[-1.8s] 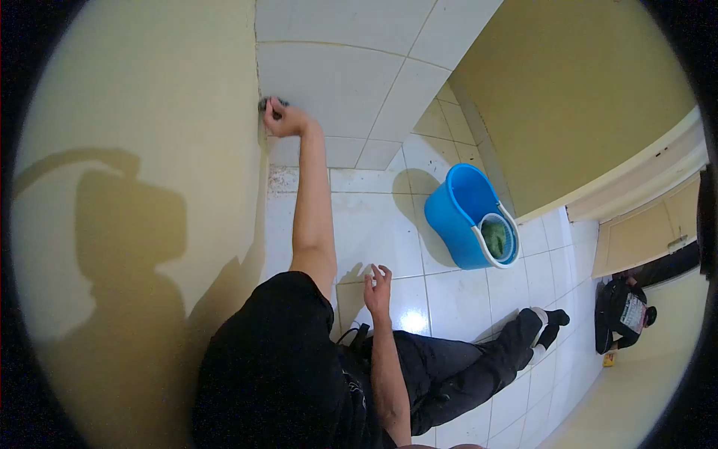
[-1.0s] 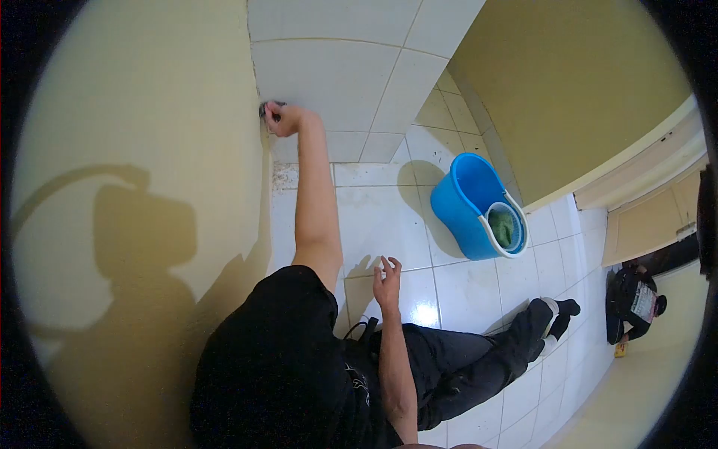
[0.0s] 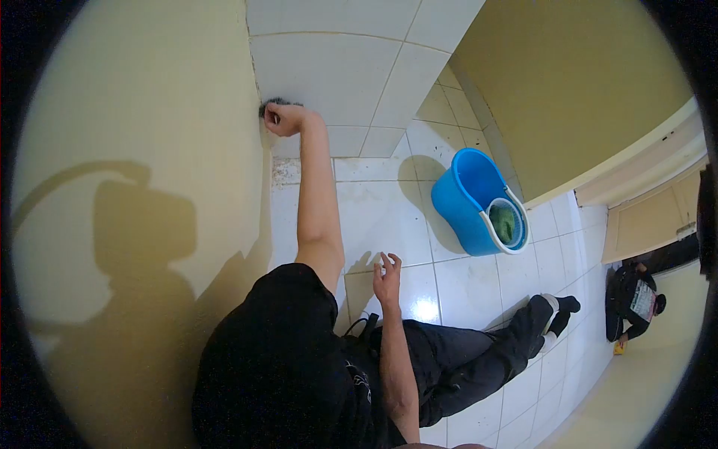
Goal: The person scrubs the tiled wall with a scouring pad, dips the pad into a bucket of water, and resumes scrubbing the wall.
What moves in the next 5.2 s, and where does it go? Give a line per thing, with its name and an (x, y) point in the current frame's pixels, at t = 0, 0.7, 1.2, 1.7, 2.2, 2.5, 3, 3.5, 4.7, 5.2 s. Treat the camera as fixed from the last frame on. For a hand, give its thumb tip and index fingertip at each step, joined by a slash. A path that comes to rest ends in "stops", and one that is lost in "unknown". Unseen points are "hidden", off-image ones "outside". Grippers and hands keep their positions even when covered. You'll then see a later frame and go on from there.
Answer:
dark steel wool scouring pad: (274, 109) (279, 127) (274, 123) (273, 120) (272, 116) (273, 119) (272, 115) (271, 114) (279, 130) (277, 124)
left hand: (268, 106)/(269, 109) (278, 122)/(280, 125) (271, 120)/(273, 123) (269, 114)/(271, 118) (269, 112)/(271, 115) (269, 115)/(271, 117) (270, 114)/(274, 113) (269, 116)/(270, 115) (270, 123)/(272, 121) (269, 121)/(273, 121)
right hand: (377, 265)/(382, 253) (377, 264)/(382, 252) (363, 259)/(367, 240) (355, 263)/(355, 243) (362, 262)/(365, 245) (362, 263)/(364, 245) (362, 262)/(365, 245) (364, 262)/(367, 245) stops

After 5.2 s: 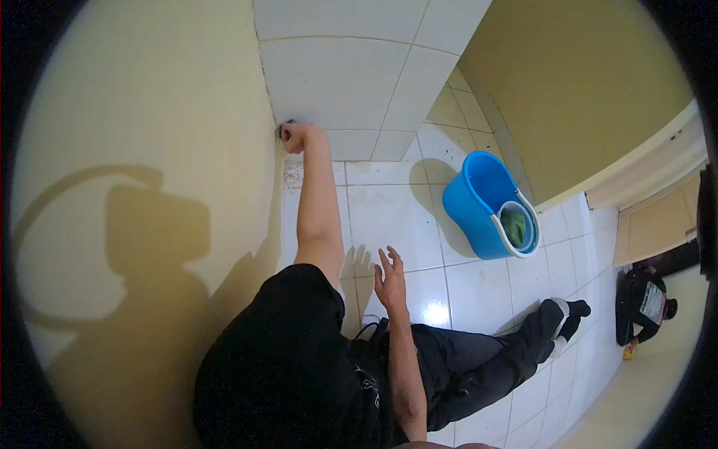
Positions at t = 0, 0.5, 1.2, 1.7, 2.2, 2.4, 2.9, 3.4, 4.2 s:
dark steel wool scouring pad: (287, 128) (284, 127) (282, 111) (287, 135) (282, 121) (285, 134) (287, 135) (285, 131) (283, 127)
left hand: (280, 125)/(283, 125) (282, 128)/(287, 127) (275, 109)/(280, 110) (283, 134)/(287, 133) (278, 120)/(282, 121) (282, 130)/(286, 129) stops

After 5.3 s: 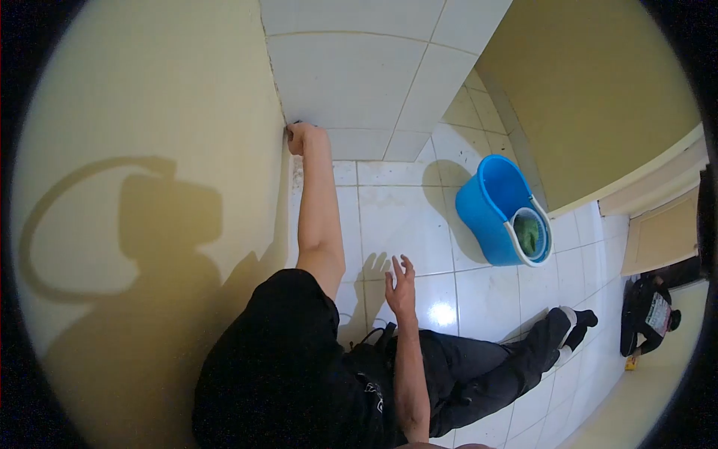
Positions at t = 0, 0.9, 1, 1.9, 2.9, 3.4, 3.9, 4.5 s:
dark steel wool scouring pad: (295, 128) (297, 131) (295, 121) (297, 125) (299, 128) (292, 93) (294, 124) (299, 125)
left hand: (288, 124)/(293, 123) (293, 128)/(296, 129) (293, 118)/(296, 119) (293, 119)/(295, 120) (290, 127)/(296, 127) (284, 87)/(285, 89) (291, 121)/(293, 120) (298, 122)/(296, 120)

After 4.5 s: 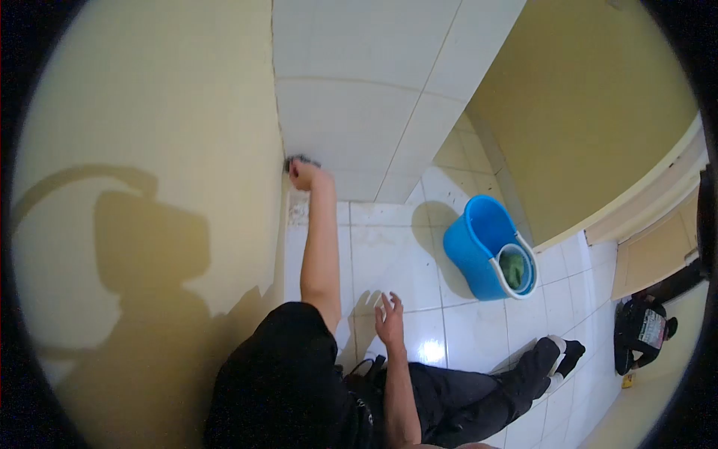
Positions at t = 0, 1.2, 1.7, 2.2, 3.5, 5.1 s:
dark steel wool scouring pad: (297, 164) (292, 177) (293, 178) (293, 179) (296, 177) (295, 186)
left hand: (296, 161)/(294, 158) (296, 181)/(299, 179) (296, 179)/(298, 179) (296, 179)/(295, 178) (301, 190)/(302, 189) (292, 182)/(295, 183)

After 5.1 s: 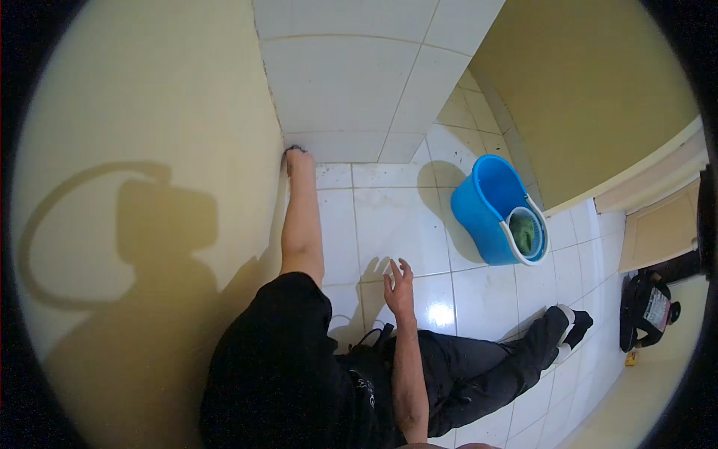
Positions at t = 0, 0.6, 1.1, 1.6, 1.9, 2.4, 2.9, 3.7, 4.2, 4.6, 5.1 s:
dark steel wool scouring pad: (294, 152) (299, 143) (295, 152) (301, 155) (293, 154) (296, 160) (295, 150) (294, 150) (321, 151) (364, 155) (301, 146)
left hand: (290, 147)/(293, 148) (296, 142)/(298, 142) (303, 165)/(302, 164) (307, 170)/(306, 166) (300, 169)/(297, 165) (299, 181)/(300, 175) (299, 176)/(298, 171) (294, 154)/(297, 152) (314, 144)/(316, 144) (356, 146)/(356, 147) (297, 142)/(296, 144)

